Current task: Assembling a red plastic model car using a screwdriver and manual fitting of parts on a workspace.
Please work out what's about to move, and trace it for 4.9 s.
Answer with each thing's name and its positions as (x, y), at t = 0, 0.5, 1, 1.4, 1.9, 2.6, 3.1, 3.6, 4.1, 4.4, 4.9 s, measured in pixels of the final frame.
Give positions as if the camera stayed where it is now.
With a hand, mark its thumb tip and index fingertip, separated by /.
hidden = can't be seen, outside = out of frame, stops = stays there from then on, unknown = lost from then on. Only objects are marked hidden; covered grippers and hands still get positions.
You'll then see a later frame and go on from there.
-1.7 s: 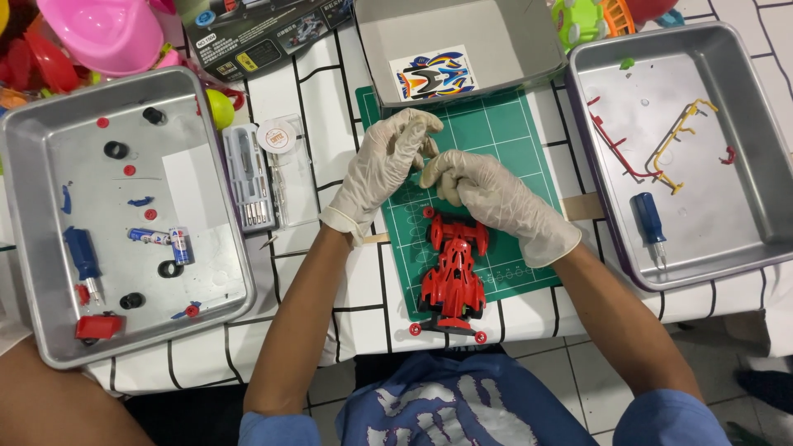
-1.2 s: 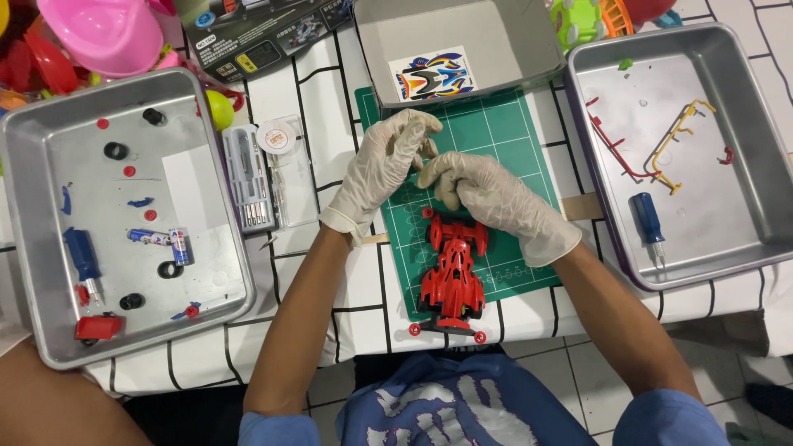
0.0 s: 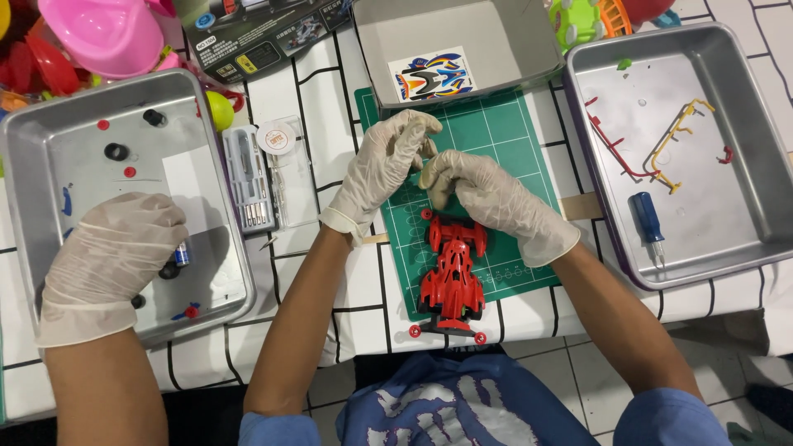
red plastic model car: (452, 274) (452, 274) (452, 274) (452, 274) (458, 272) (462, 254) (449, 259) (446, 267) (446, 267) (451, 259) (447, 250)
left hand: (432, 120)/(443, 136) (432, 122)/(445, 140) (431, 129)/(444, 135) (446, 236)/(433, 219) (516, 327)/(424, 273) (463, 313)/(449, 237) (401, 275)/(458, 244) (407, 322)/(406, 258) (424, 319)/(402, 273) (468, 287)/(455, 225) (470, 294)/(451, 224)
right hand: (459, 192)/(421, 186) (461, 193)/(428, 195) (644, 191)/(632, 161) (739, 125)/(726, 120) (687, 106)/(694, 94) (706, 111)/(704, 88) (692, 107)/(684, 85) (691, 97)/(685, 72) (655, 182)/(677, 138) (505, 236)/(511, 199) (496, 230)/(499, 187)

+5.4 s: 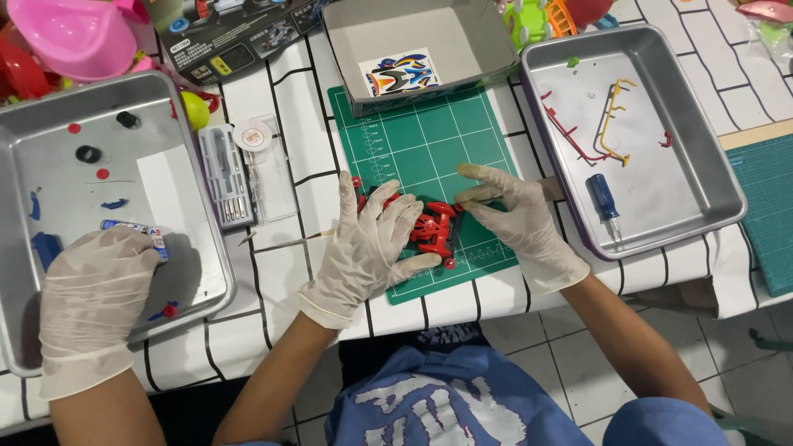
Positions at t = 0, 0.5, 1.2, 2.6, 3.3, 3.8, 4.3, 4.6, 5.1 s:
red plastic model car: (419, 223) (418, 223) (418, 224) (418, 224) (422, 224) (422, 230) (427, 228) (430, 239) (428, 242)
blue-handled screwdriver: (605, 204) (605, 204) (605, 204) (605, 204) (605, 204) (605, 204) (684, 175) (498, 197) (496, 197)
left hand: (441, 265)/(419, 202) (439, 262)/(419, 201) (441, 263)/(420, 202) (436, 262)/(418, 203) (439, 261)/(419, 205) (444, 266)/(422, 202) (463, 266)/(439, 196) (454, 285)/(443, 213) (454, 283)/(447, 218)
right hand: (461, 208)/(460, 169) (460, 208)/(458, 169) (461, 205)/(454, 173) (462, 202)/(453, 172) (458, 204)/(452, 174) (623, 194)/(629, 183) (676, 171)/(683, 164) (509, 184)/(500, 166) (507, 180)/(485, 168)

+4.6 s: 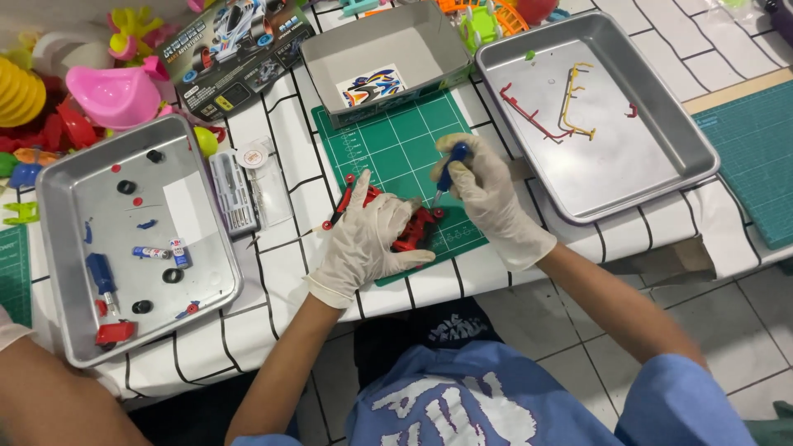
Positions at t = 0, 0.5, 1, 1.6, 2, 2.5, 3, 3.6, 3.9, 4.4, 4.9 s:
blue-handled screwdriver: (449, 171) (450, 173) (449, 174) (450, 175) (450, 175) (449, 178) (436, 184) (448, 175) (447, 177) (442, 182) (454, 179)
right hand: (455, 158)/(446, 144) (454, 155)/(437, 149) (453, 155)/(436, 152) (455, 159)/(438, 157) (456, 158)/(438, 157) (434, 182)/(426, 163) (429, 174)/(422, 152) (434, 165)/(432, 154) (431, 175)/(434, 168) (433, 178)/(428, 163) (447, 184)/(446, 169)

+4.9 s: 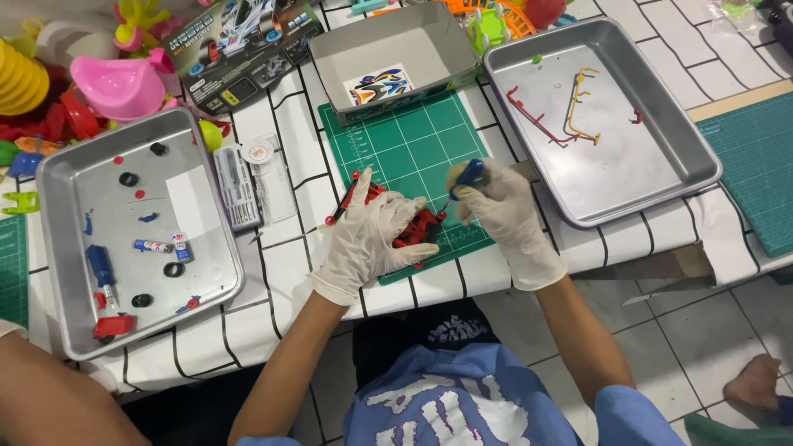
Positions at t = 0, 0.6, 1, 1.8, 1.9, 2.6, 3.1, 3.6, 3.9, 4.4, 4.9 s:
red plastic model car: (408, 223) (395, 224) (395, 220) (422, 175) (422, 176) (397, 54) (393, 66) (387, 81) (399, 160) (415, 237) (415, 237)
blue-handled screwdriver: (463, 181) (587, 173) (596, 183) stops
open gray cardboard box: (394, 61) (394, 61) (394, 61) (394, 61) (394, 61) (394, 61) (394, 61) (394, 73) (408, 146) (426, 200) (425, 197)
left hand: (434, 255)/(423, 201) (391, 272)/(396, 186) (390, 228)/(403, 195) (403, 189)/(398, 175) (400, 189)/(401, 176) (364, 62)/(373, 66) (390, 89)/(376, 63) (380, 123)/(380, 118) (389, 206)/(385, 199) (401, 274)/(331, 246) (389, 272)/(339, 245)
right hand: (457, 185)/(457, 170) (581, 178)/(599, 183) (634, 166)/(647, 141) (495, 217)/(507, 195) (493, 218)/(506, 194) (492, 221)/(494, 197) (491, 219)/(492, 198) (496, 223)/(496, 204) (517, 215)/(523, 196) (511, 228)/(529, 192) (493, 232)/(509, 199)

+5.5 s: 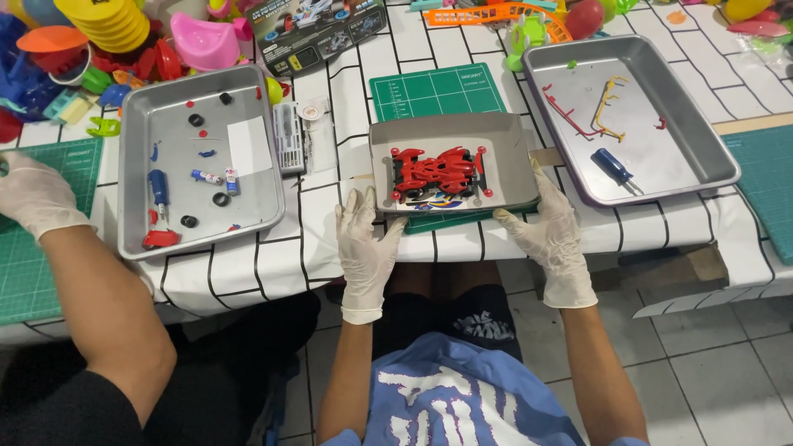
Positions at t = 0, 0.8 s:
open gray cardboard box: (454, 162) (466, 174)
left hand: (411, 224)/(375, 190) (417, 239)/(389, 206)
right hand: (494, 214)/(530, 164) (554, 195)/(559, 174)

